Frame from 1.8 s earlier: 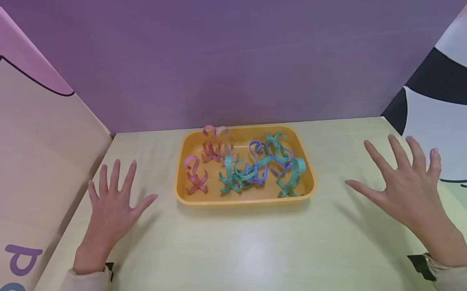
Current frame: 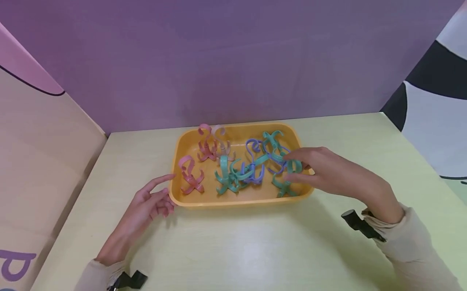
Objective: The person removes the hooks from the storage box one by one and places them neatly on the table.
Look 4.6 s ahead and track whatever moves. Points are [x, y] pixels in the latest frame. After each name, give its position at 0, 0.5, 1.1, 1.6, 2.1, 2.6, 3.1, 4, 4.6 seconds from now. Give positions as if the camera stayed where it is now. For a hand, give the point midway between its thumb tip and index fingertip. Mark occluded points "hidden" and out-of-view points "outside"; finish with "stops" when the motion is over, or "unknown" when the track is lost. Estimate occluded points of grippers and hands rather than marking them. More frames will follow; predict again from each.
teal plastic four-prong hook: [288, 180] [287, 181] [286, 181] [285, 181] [287, 177] [288, 173] [294, 156] [312, 129] hidden
right hand: [289, 172] [295, 170] [291, 172] [293, 172] [297, 167] [300, 162] [309, 146] [324, 120] unknown

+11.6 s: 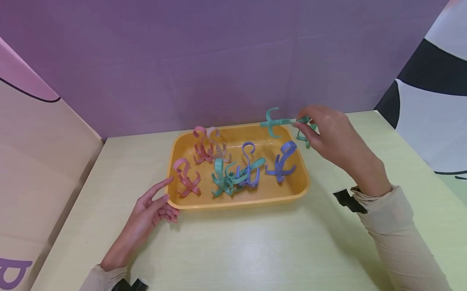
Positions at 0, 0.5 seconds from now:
teal plastic four-prong hook: [282, 122] [292, 113]
right hand: [303, 126] [313, 114]

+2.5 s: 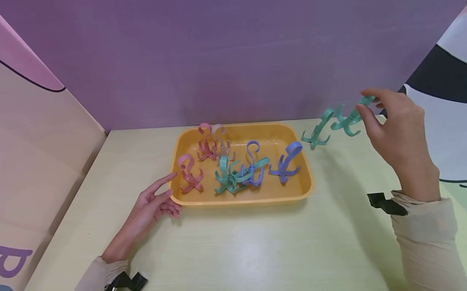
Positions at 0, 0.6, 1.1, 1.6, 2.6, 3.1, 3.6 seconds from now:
teal plastic four-prong hook: [352, 117] [350, 124] [345, 132] [345, 135] stops
right hand: [364, 102] [361, 109] [353, 116] [351, 120] [347, 115] [341, 115] [335, 118]

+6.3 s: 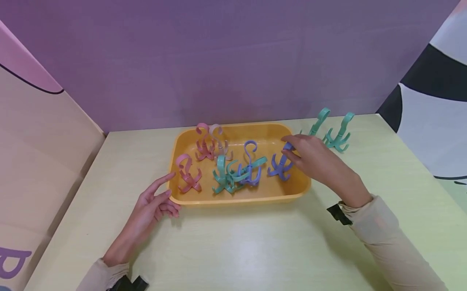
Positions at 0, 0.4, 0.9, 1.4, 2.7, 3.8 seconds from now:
blue plastic four-prong hook: [282, 162] [283, 162] [284, 160] [285, 157] [301, 144] [339, 126]
right hand: [290, 148] [289, 149] [291, 148] [291, 147] [309, 134] [352, 112]

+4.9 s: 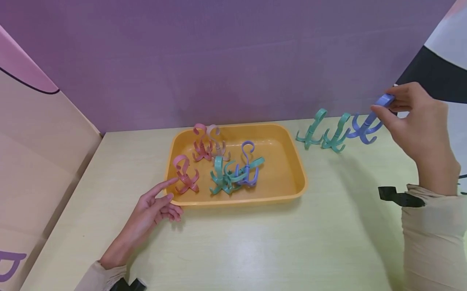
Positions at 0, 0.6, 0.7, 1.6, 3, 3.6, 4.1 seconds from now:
blue plastic four-prong hook: [369, 120] [369, 123] [367, 126] [361, 135] stops
right hand: [383, 101] [384, 106] [382, 107] [377, 115] [320, 116] [271, 131] [262, 148]

